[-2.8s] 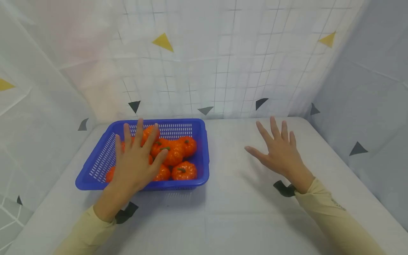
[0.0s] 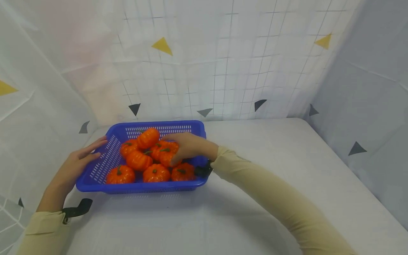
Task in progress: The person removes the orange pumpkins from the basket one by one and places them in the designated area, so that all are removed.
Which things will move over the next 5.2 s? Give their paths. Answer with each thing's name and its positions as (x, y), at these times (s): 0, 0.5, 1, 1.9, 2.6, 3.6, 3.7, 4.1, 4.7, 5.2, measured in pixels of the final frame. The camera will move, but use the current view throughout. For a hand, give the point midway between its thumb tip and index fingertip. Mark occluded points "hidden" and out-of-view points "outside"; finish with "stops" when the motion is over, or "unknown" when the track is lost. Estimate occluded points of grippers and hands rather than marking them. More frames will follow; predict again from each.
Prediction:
small orange pumpkin: (169, 155) (169, 155) (169, 154) (180, 140) (199, 129) (220, 128) (221, 129) (223, 133) (224, 137) (224, 140)
right hand: (169, 152) (171, 153) (171, 153) (181, 140) (201, 128) (223, 126) (224, 127) (226, 131) (228, 135) (228, 138)

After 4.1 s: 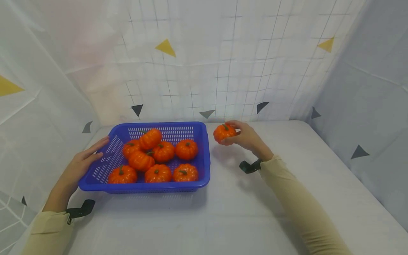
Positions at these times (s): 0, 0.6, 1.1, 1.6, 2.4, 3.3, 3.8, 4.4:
small orange pumpkin: (225, 135) (226, 139) (226, 142) stops
right hand: (228, 132) (230, 137) (230, 139) (229, 140) (227, 129) (182, 130) (168, 138) (157, 156)

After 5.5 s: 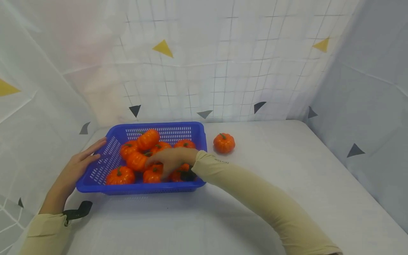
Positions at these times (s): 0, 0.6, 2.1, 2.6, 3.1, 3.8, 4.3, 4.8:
small orange pumpkin: (156, 174) (157, 169) (179, 139) (192, 132) (213, 128) (236, 128) (244, 133) (246, 138)
right hand: (158, 174) (159, 170) (182, 138) (195, 130) (217, 127) (241, 125) (249, 131) (251, 136)

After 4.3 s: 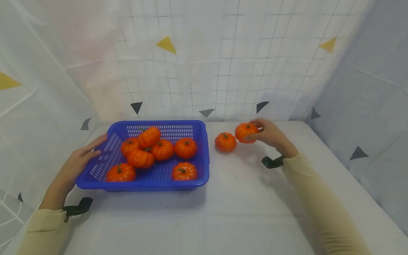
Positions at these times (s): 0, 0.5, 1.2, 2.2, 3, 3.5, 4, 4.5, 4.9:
small orange pumpkin: (247, 133) (249, 138) (246, 142) stops
right hand: (251, 131) (254, 136) (251, 140) (250, 138) (227, 124) (206, 130) (189, 143) (174, 159) (177, 171)

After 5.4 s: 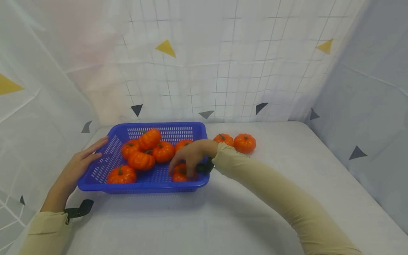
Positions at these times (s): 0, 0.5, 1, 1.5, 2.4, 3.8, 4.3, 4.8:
small orange pumpkin: (184, 174) (181, 174) (174, 169) (175, 161) (188, 148) (222, 134) (236, 131) (246, 131)
right hand: (184, 175) (181, 176) (173, 171) (176, 158) (189, 145) (223, 131) (238, 129) (248, 129)

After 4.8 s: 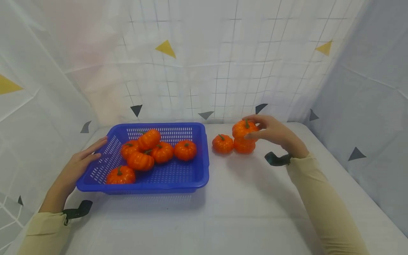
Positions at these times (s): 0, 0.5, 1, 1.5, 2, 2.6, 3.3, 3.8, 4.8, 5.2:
small orange pumpkin: (245, 132) (255, 132) (262, 133) (267, 136) (268, 139) (267, 143) stops
right hand: (248, 129) (257, 129) (264, 128) (268, 132) (270, 136) (269, 139) (269, 139) (262, 126) (204, 122) (191, 127)

